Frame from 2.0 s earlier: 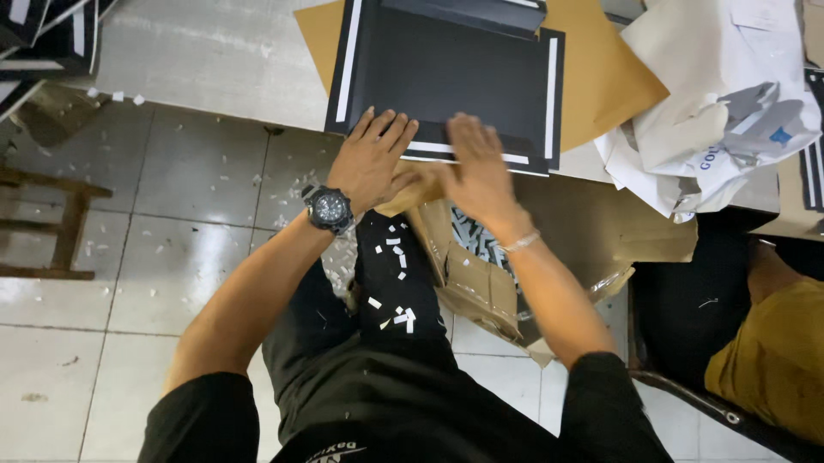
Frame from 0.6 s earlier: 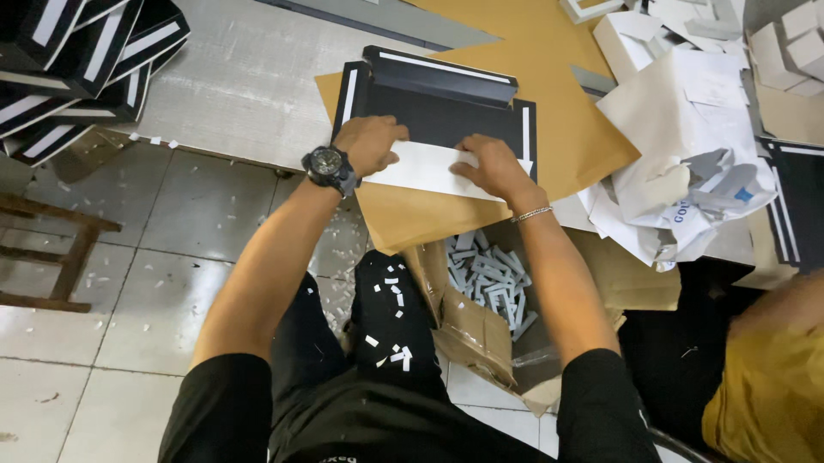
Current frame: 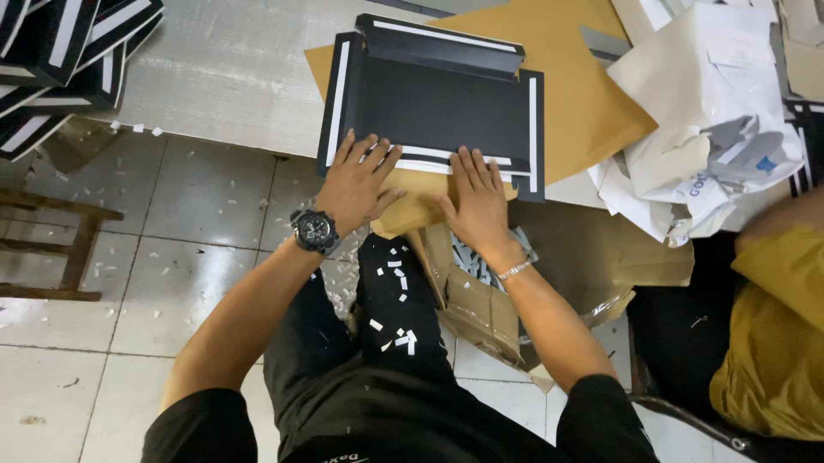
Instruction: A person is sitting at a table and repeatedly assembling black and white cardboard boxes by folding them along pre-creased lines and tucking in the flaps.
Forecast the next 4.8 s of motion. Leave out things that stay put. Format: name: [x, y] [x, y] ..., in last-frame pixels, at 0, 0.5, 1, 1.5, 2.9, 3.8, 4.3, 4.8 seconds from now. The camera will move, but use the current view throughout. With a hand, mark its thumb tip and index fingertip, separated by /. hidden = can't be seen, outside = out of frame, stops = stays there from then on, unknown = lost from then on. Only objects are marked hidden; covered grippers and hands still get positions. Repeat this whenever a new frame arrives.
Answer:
black and white cardboard box blank: [435, 108] [434, 107] [438, 111] [440, 116] [429, 116] [444, 82] [440, 83] [436, 87]
left hand: [405, 191]/[401, 149] [395, 182]/[397, 151] [361, 145]/[344, 142] [358, 150]/[352, 156] [423, 221]/[421, 176] [416, 145]/[413, 89] [410, 142]/[411, 107] [410, 161]/[418, 129]
right hand: [439, 192]/[449, 156] [458, 178]/[459, 148] [515, 171]/[530, 167] [525, 186]/[528, 186] [464, 220]/[454, 186] [473, 164]/[486, 113] [425, 191]/[436, 147] [466, 166]/[478, 127]

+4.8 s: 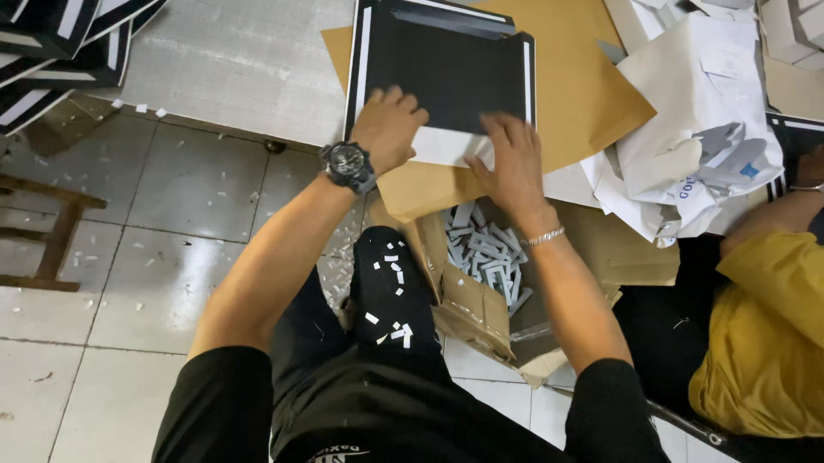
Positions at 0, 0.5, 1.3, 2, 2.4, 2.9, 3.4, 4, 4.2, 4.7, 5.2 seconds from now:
black and white cardboard box blank: [442, 80] [443, 70] [442, 87] [441, 84] [438, 83] [437, 75] [434, 86] [440, 85] [439, 88] [404, 124] [323, 123]
large tan paper sheet: [489, 72] [489, 72] [489, 72] [489, 72] [489, 72] [489, 72] [489, 72] [489, 72] [489, 72] [489, 72] [434, 130]
left hand: [412, 153]/[421, 121] [405, 133]/[414, 128] [400, 167]/[418, 145] [399, 166]/[419, 145] [412, 157]/[419, 145] [409, 138]/[416, 124] [412, 172]/[412, 144] [405, 190]/[411, 146] [411, 184]/[411, 145] [387, 200]/[388, 192] [307, 225]/[308, 217]
right hand: [467, 159]/[481, 120] [453, 149]/[461, 137] [445, 193]/[457, 151] [465, 177]/[479, 141] [470, 183]/[483, 149] [461, 143]/[462, 130] [456, 165]/[458, 151] [413, 181]/[425, 142] [468, 179]/[478, 147] [505, 193]/[519, 178] [483, 172]/[486, 143]

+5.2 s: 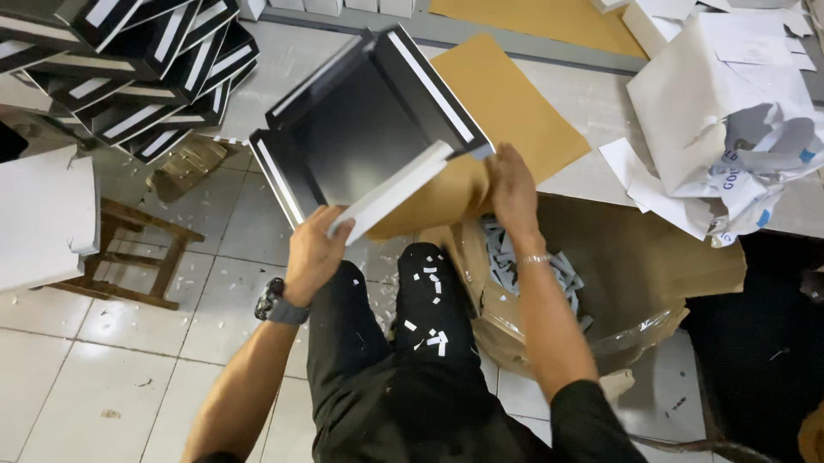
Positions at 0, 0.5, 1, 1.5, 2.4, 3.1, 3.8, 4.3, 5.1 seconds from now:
black and white cardboard box blank: [364, 139] [336, 179] [322, 262] [332, 303] [308, 287] [309, 289] [320, 289] [322, 287] [324, 238]
large tan paper sheet: [457, 139] [515, 99] [494, 90] [502, 62] [459, 56] stops
left hand: [351, 223]/[352, 217] [306, 286]/[310, 275] [329, 337]/[331, 327] [321, 341]/[322, 322] [322, 263]/[314, 265] [326, 241]/[325, 249] [324, 241]/[319, 249] [327, 239]/[320, 250] [307, 246]/[316, 238]
right hand: [503, 171]/[506, 148] [521, 137]/[556, 127] [473, 141]/[507, 133] [545, 83]/[563, 67] [329, 212]/[326, 196] [327, 232]/[324, 228] [322, 223]/[326, 224] [330, 223]/[334, 228] [346, 217]/[351, 215]

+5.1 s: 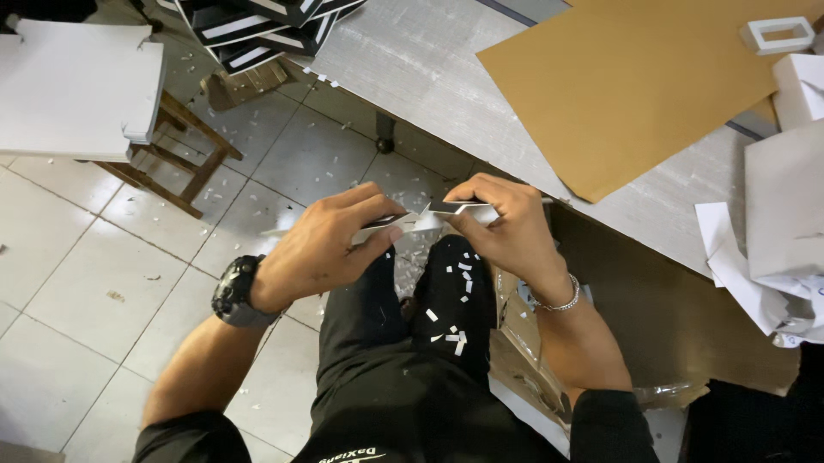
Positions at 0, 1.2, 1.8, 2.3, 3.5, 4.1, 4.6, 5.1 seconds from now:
black and white cardboard box blank: [412, 224] [430, 260] [437, 249] [417, 196] [383, 254] [384, 264] [382, 254] [377, 250]
left hand: [394, 228]/[403, 220] [402, 290]/[393, 279] [402, 278]/[399, 264] [343, 219]/[334, 225] [404, 216]/[401, 208] [398, 227]/[398, 215] [364, 232]/[385, 218] [395, 248]/[405, 238]
right hand: [441, 208]/[446, 207] [417, 258]/[436, 259] [417, 255]/[436, 260] [472, 216]/[500, 178] [421, 199]/[424, 193] [438, 198]/[437, 205] [455, 221]/[456, 180] [431, 250]/[429, 248]

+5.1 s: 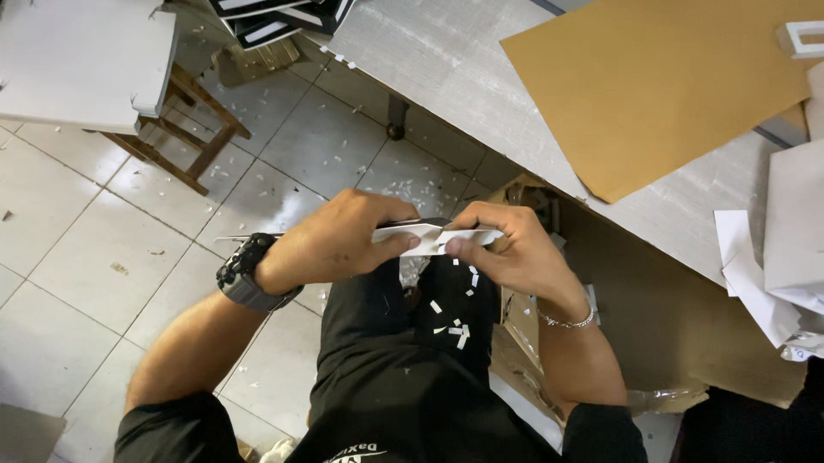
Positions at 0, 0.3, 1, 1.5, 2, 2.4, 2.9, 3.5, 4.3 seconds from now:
black and white cardboard box blank: [393, 240] [397, 258] [392, 254] [387, 246] [390, 250] [407, 226] [420, 239] [391, 238] [378, 250]
left hand: [411, 239]/[421, 230] [419, 261]/[430, 258] [436, 272]/[424, 278] [437, 270]/[425, 276] [430, 266]/[427, 256] [374, 227]/[369, 207] [278, 161]/[307, 131] [415, 223]/[394, 203] [415, 231]/[389, 215]
right hand: [448, 244]/[445, 242] [445, 273]/[450, 265] [452, 295]/[461, 282] [442, 290]/[463, 281] [452, 262]/[449, 251] [516, 199]/[515, 161] [496, 204]/[496, 183] [495, 203]/[508, 193] [429, 213]/[428, 220]

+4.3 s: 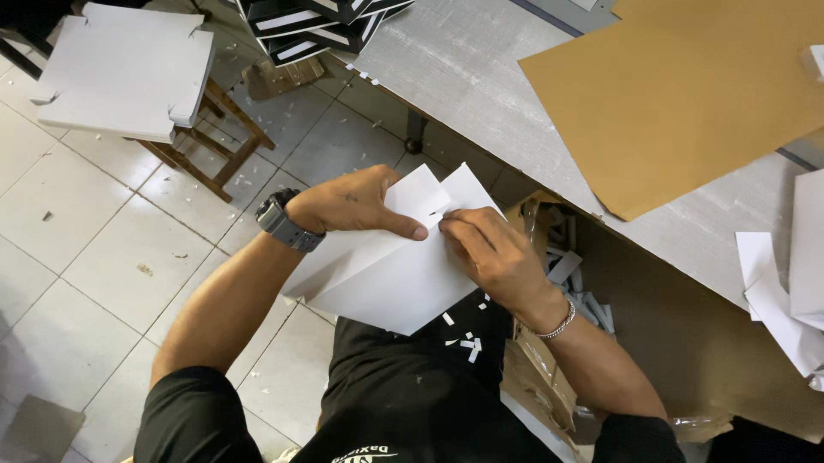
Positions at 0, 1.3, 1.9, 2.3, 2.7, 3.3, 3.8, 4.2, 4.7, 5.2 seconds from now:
black and white cardboard box blank: [393, 257] [450, 247] [461, 254] [472, 248] [473, 239] [479, 241] [435, 228] [425, 238] [409, 256] [430, 268]
left hand: [429, 241]/[405, 224] [416, 275]/[417, 256] [416, 288]/[409, 273] [424, 285]/[414, 271] [441, 275]/[423, 259] [385, 233]/[388, 242] [347, 219]/[347, 202] [333, 253]/[339, 203] [434, 226]/[415, 235] [445, 244]/[452, 225]
right hand: [443, 223]/[443, 229] [453, 243]/[481, 232] [450, 252]/[479, 245] [455, 254]/[482, 254] [452, 246]/[477, 251] [569, 218]/[595, 201] [583, 237]/[556, 207] [531, 222]/[538, 212] [497, 199]/[512, 192] [472, 223]/[473, 223]

